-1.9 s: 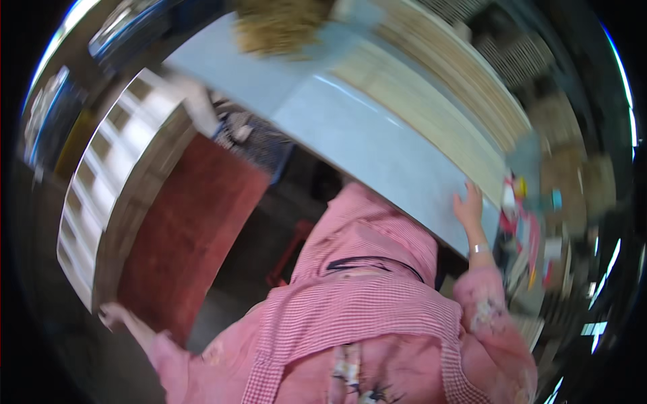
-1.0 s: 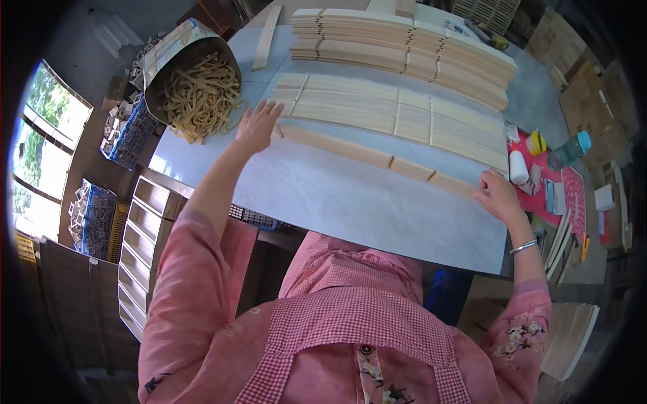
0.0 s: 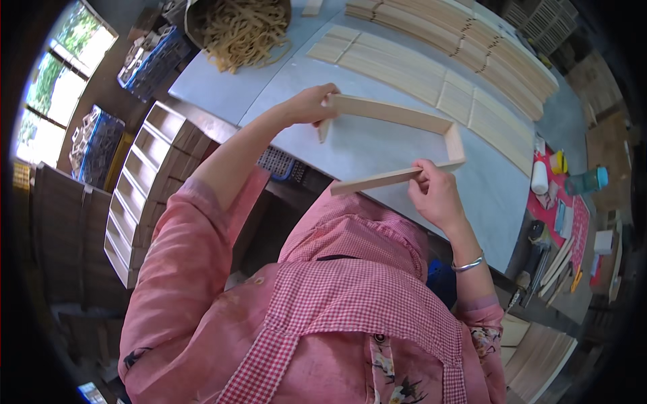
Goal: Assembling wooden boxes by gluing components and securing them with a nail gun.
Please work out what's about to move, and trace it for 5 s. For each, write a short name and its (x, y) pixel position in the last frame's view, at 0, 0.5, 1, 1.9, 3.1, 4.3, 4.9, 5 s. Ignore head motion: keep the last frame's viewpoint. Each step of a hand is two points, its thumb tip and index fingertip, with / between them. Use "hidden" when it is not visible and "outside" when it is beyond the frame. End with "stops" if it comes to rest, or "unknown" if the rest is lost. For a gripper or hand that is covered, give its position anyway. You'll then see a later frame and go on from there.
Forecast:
grooved wooden strip forming a box frame: (394, 139) (397, 145) (400, 145) (406, 153) (392, 148) (397, 150) (400, 154) (399, 156)
tan rubber band: hidden hidden hidden hidden (353, 111) (394, 174) (398, 179) (397, 181)
left hand: (332, 113)/(337, 100) (351, 124)/(346, 110) (341, 158)/(348, 113) (347, 165)/(351, 115) (342, 163)/(345, 109) (333, 165)/(339, 113) (333, 143)/(337, 123) (333, 148)/(337, 140)
right hand: (410, 186)/(412, 180) (403, 172)/(410, 165) (406, 173)/(412, 165) (348, 142)/(332, 126) (355, 97)/(357, 98) (474, 175)/(478, 146) (460, 190)/(464, 173) (459, 190)/(462, 174)

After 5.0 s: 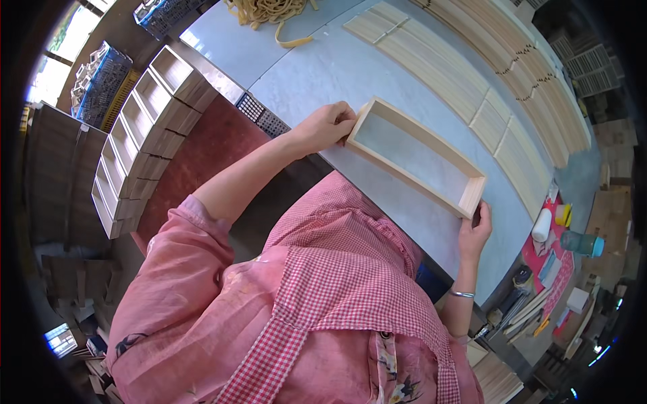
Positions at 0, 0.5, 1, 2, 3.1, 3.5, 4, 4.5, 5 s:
grooved wooden strip forming a box frame: (416, 158) (417, 155) (409, 158) (429, 153) (412, 159) (431, 157) stops
white glue bottle with red nozzle: (542, 224) (542, 224) (542, 224) (542, 224) (549, 229) (480, 204) (476, 215) (503, 209) (499, 188)
pink rag: (543, 246) (543, 246) (543, 246) (543, 246) (543, 246) (543, 246) (535, 246) (524, 232) (544, 237)
tan rubber band: (406, 183) (408, 179) (398, 182) (418, 176) (407, 184) hidden hidden hidden hidden
left hand: (349, 134)/(355, 124) (348, 134)/(351, 125) (335, 136)/(342, 126) (370, 131)/(375, 121) (345, 151)/(355, 129) (463, 217)/(470, 187) (478, 244)/(472, 216) (499, 217)/(514, 200) (515, 203)/(507, 188)
right hand: (465, 211)/(473, 197) (473, 213)/(475, 201) (463, 215)/(464, 205) (486, 205)/(477, 203) (546, 225)/(550, 234) (476, 228)/(497, 209) (536, 242)/(544, 241) (544, 229)/(547, 222) (546, 229)/(552, 219)

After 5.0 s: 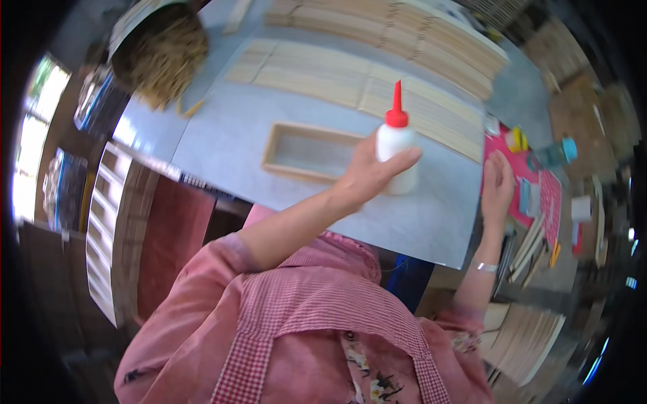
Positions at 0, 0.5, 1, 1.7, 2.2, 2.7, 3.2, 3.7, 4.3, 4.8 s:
white glue bottle with red nozzle: (397, 149) (432, 151) (342, 158) (325, 152) (324, 143) (329, 125) (367, 138) (419, 158) (451, 175) (454, 204)
left hand: (415, 155)/(408, 146) (359, 198)/(360, 168) (350, 216)/(355, 194) (349, 217)/(353, 198) (347, 215)/(352, 197) (349, 216)/(350, 199) (346, 216)/(349, 196) (342, 215)/(347, 197) stops
right hand: (489, 164)/(496, 152) (434, 176)/(443, 147) (354, 159)/(370, 137) (331, 150)/(347, 130) (327, 139)/(346, 123) (331, 120)/(352, 108) (370, 132)/(392, 123) (424, 152)/(442, 148) (458, 170)/(475, 169) (460, 201)/(477, 197)

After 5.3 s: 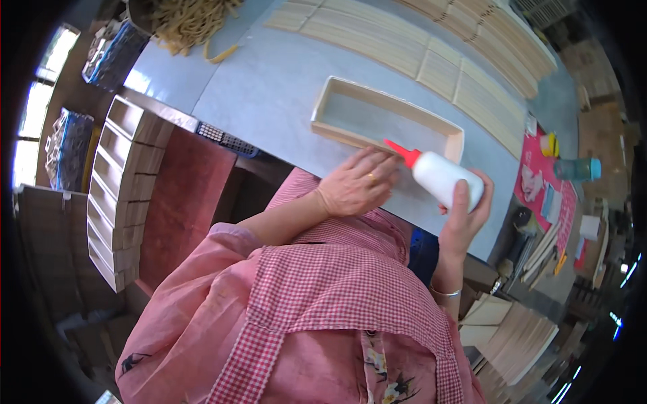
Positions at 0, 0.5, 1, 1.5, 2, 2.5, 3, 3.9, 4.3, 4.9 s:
white glue bottle with red nozzle: (443, 179) (380, 147) (441, 177) (478, 204) (495, 211) (535, 164) (528, 151) stops
wide thin wooden panel: hidden hidden hidden hidden hidden hidden (496, 311) (492, 305) (504, 314) (526, 310)
left hand: (386, 191)/(392, 174) (384, 194)/(383, 179) (386, 192)/(388, 173) (383, 191)/(388, 171) (383, 189)/(391, 163) (374, 191)/(382, 167) (361, 179)/(375, 155) (362, 176)/(377, 150) (361, 178)/(377, 154) (362, 178)/(375, 162)
right hand: (457, 179)/(466, 170) (387, 144)/(411, 130) (450, 174)/(467, 166) (489, 205)/(501, 199) (502, 212)/(511, 210) (528, 165)/(537, 176) (529, 179)/(531, 182) (481, 291)/(477, 307) (492, 303)/(488, 321) (514, 298)/(510, 314)

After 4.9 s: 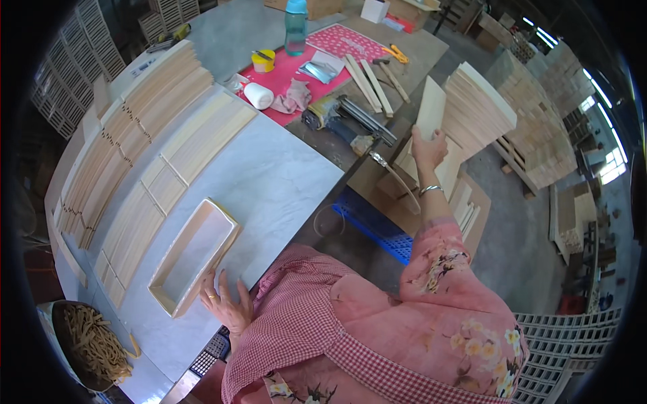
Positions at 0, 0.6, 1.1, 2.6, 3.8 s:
grooved wooden strip forming a box frame: (194, 258) (194, 258) (194, 258) (200, 280) (195, 275)
wide thin wooden panel: (430, 111) (452, 190) (456, 205) (185, 265) (191, 266)
left hand: (238, 284)/(225, 272) (226, 285)/(216, 274) (220, 283)/(210, 273) (183, 312)/(176, 311) (181, 315)/(176, 315)
right hand: (413, 125)/(433, 128) (453, 176)/(459, 182) (438, 217)/(452, 225) (223, 233)/(190, 227) (231, 234)/(198, 230)

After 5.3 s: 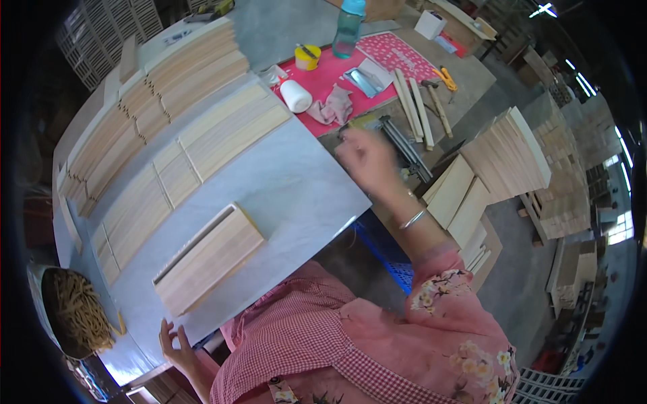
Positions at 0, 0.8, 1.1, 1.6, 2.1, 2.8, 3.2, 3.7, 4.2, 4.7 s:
narrow wooden slat: hidden (301, 100) (172, 251) (186, 232) (193, 234) (191, 233) (196, 234) stops
left hand: (177, 330)/(163, 319) (144, 299)/(128, 285) (133, 289)/(120, 273) (151, 273)/(149, 264) (155, 271)/(155, 263) (153, 266)/(152, 260) (157, 268)/(160, 265) (158, 281)/(159, 276) (160, 286)/(162, 281) (162, 289)/(160, 283)
right hand: (346, 152)/(347, 136) (373, 135)/(371, 128) (225, 223)/(218, 218) (238, 186)/(232, 181) (248, 192)/(241, 187) (241, 185)/(237, 183) (248, 185)/(249, 185) (260, 195)/(258, 192) (260, 206)/(257, 201) (262, 203)/(261, 201)

